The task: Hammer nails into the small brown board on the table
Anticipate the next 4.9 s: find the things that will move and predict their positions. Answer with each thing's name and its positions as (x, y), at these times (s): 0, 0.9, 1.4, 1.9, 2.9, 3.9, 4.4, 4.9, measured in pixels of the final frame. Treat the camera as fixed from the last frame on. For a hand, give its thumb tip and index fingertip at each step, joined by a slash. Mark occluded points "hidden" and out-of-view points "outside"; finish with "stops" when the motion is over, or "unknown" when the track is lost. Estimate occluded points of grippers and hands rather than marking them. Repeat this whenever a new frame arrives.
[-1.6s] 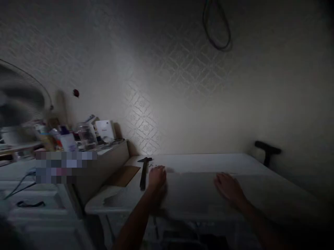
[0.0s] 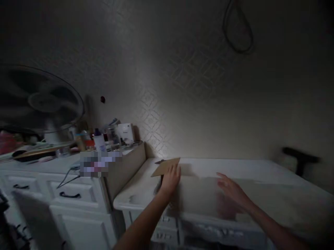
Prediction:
small brown board: (166, 167) (212, 180) (216, 180) (210, 172) stops
left hand: (176, 177)/(181, 169) (234, 198)/(234, 189) (223, 188)/(224, 184) (186, 176)/(186, 173) (171, 168)/(171, 169) (174, 166)/(174, 165) (178, 167)/(177, 168) (196, 172)/(195, 175)

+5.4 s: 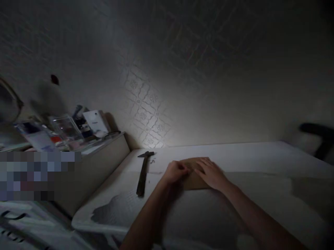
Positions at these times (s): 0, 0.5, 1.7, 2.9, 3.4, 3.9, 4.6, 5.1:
dark hammer: (144, 172) (144, 172) (140, 167) (230, 140) (212, 161) stops
left hand: (189, 171)/(188, 174) (188, 173)/(187, 175) (137, 171)/(138, 172) (200, 153)/(203, 154) (187, 171)/(182, 163) unknown
right hand: (196, 169)/(195, 163) (196, 169)/(195, 163) (204, 159)/(201, 158) (218, 146)/(218, 142) (209, 162)/(208, 158) stops

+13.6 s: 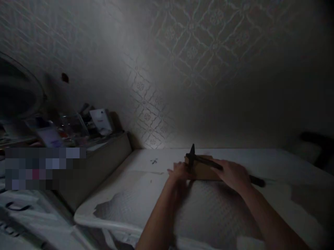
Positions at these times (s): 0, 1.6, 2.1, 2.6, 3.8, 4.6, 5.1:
dark hammer: (217, 166) (228, 170) (227, 167) (225, 167) (226, 170) stops
left hand: (195, 179)/(188, 169) (192, 172)/(186, 162) (150, 159)/(151, 157) (149, 162)/(150, 162) (196, 164)/(192, 166) (193, 166)/(191, 168) (193, 166)/(193, 166)
right hand: (213, 167)/(211, 162) (223, 168)/(225, 170) (222, 166)/(223, 165) (222, 165)/(222, 165) (218, 165)/(217, 165) (219, 165)/(218, 165) (221, 167)/(224, 165)

